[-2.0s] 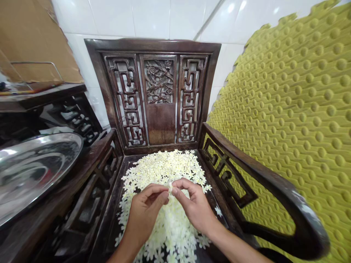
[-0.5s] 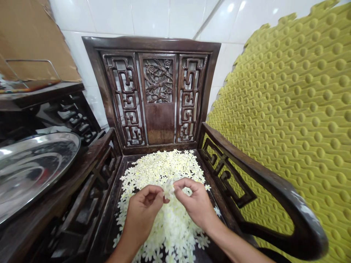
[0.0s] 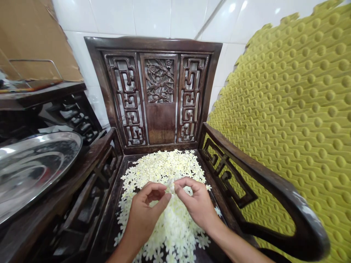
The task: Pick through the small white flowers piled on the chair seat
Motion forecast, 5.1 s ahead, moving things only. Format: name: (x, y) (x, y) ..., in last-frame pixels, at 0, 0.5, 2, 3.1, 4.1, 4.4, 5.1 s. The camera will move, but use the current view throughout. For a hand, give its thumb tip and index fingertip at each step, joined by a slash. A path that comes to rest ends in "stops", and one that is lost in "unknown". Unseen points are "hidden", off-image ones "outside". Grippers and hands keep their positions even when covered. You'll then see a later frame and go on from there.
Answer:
right hand: (176, 185)/(173, 189) (174, 188)/(171, 195) (174, 190)/(172, 195) (174, 190)/(171, 196) (172, 190)/(168, 197) (174, 190)/(170, 198) (176, 189)/(173, 199)

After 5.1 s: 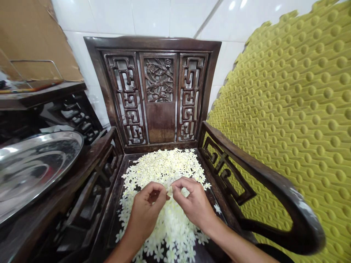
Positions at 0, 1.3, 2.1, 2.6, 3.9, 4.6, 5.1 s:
small white flower: hidden hidden hidden (160, 184) (167, 193) (175, 202) (173, 201)
left hand: (165, 189)/(165, 195) (159, 186)/(162, 189) (155, 196)/(159, 195) (157, 186)/(160, 179) (164, 196)/(170, 203) (173, 205)/(174, 219) (171, 205)/(172, 217)
right hand: (175, 186)/(173, 196) (173, 185)/(169, 192) (167, 171)/(168, 166) (165, 183)/(165, 184) (175, 185)/(166, 193) (175, 203)/(175, 208) (175, 193)/(176, 205)

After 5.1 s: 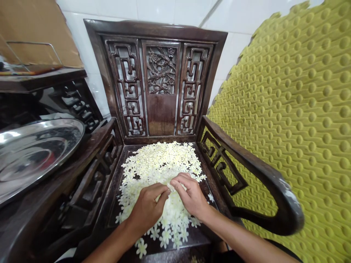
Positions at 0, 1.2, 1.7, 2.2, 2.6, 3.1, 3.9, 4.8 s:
left hand: (168, 191)/(169, 201) (165, 191)/(166, 200) (166, 187)/(169, 194) (169, 188)/(169, 180) (166, 187)/(171, 186) (167, 186)/(171, 189) (172, 184)/(170, 186) (172, 186)/(169, 190)
right hand: (173, 180)/(173, 191) (171, 190)/(168, 193) (175, 177)/(173, 189) (172, 182)/(173, 185) (168, 184)/(170, 183) (171, 182)/(172, 188) (171, 181)/(171, 181) (169, 184)/(171, 191)

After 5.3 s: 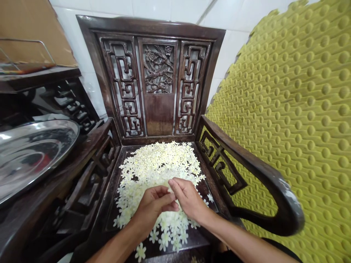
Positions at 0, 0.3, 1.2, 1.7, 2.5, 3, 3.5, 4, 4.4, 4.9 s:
small white flower: (171, 189) (166, 184) (165, 185) (169, 186) (162, 176) (160, 176) (160, 178) (159, 182) (164, 179) (166, 181)
left hand: (177, 194)/(175, 197) (169, 186)/(165, 188) (169, 186)/(168, 189) (173, 188)/(171, 192) (162, 179)/(160, 180) (164, 180)/(162, 186) (163, 181)/(164, 183) (159, 182)/(159, 183) (167, 185)/(167, 179) (170, 186)/(166, 185)
right hand: (170, 181)/(177, 196) (171, 179)/(168, 183) (167, 184)/(169, 191) (171, 177)/(171, 197) (167, 175)/(165, 180) (162, 176)/(163, 181) (165, 174)/(161, 182) (159, 182)/(157, 181) (168, 179)/(163, 177) (170, 178)/(170, 186)

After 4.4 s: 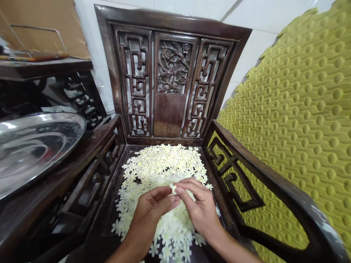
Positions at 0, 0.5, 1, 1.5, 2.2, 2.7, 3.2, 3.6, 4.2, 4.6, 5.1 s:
small white flower: (173, 189) (175, 192) (176, 193) (175, 195) (176, 195) (175, 195) (172, 196) (173, 202) (174, 204) (176, 203) (177, 198)
left hand: (177, 197)/(176, 190) (179, 198)/(175, 196) (179, 200)/(177, 198) (173, 198)/(180, 197) (173, 199)/(178, 197) (176, 200)/(177, 199) (172, 201)/(174, 206) (172, 205)/(174, 212) (174, 205)/(173, 213) (175, 205)/(174, 210) (176, 203)/(177, 209)
right hand: (178, 190)/(172, 187) (180, 189)/(179, 198) (181, 192)/(179, 202) (180, 192)/(178, 202) (178, 196)/(174, 197) (181, 199)/(176, 200) (177, 199)/(177, 201) (178, 203)/(177, 209) (178, 203)/(178, 211) (180, 200)/(179, 207) (181, 195)/(179, 204)

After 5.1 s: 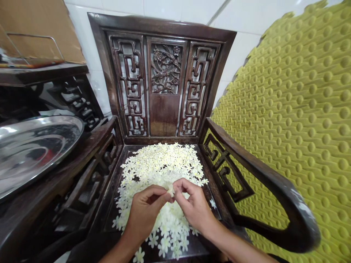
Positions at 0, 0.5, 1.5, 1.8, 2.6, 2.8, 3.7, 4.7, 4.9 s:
left hand: (170, 193)/(171, 200) (164, 189)/(162, 195) (168, 192)/(165, 199) (168, 192)/(165, 196) (166, 191)/(165, 193) (168, 191)/(166, 193) (160, 185)/(159, 193) (166, 190)/(163, 200) (167, 190)/(167, 198)
right hand: (174, 187)/(173, 195) (178, 181)/(177, 188) (170, 190)/(168, 193) (174, 190)/(171, 194) (174, 189)/(172, 194) (174, 190)/(172, 195) (177, 182)/(176, 187) (168, 192)/(165, 198) (171, 192)/(169, 198)

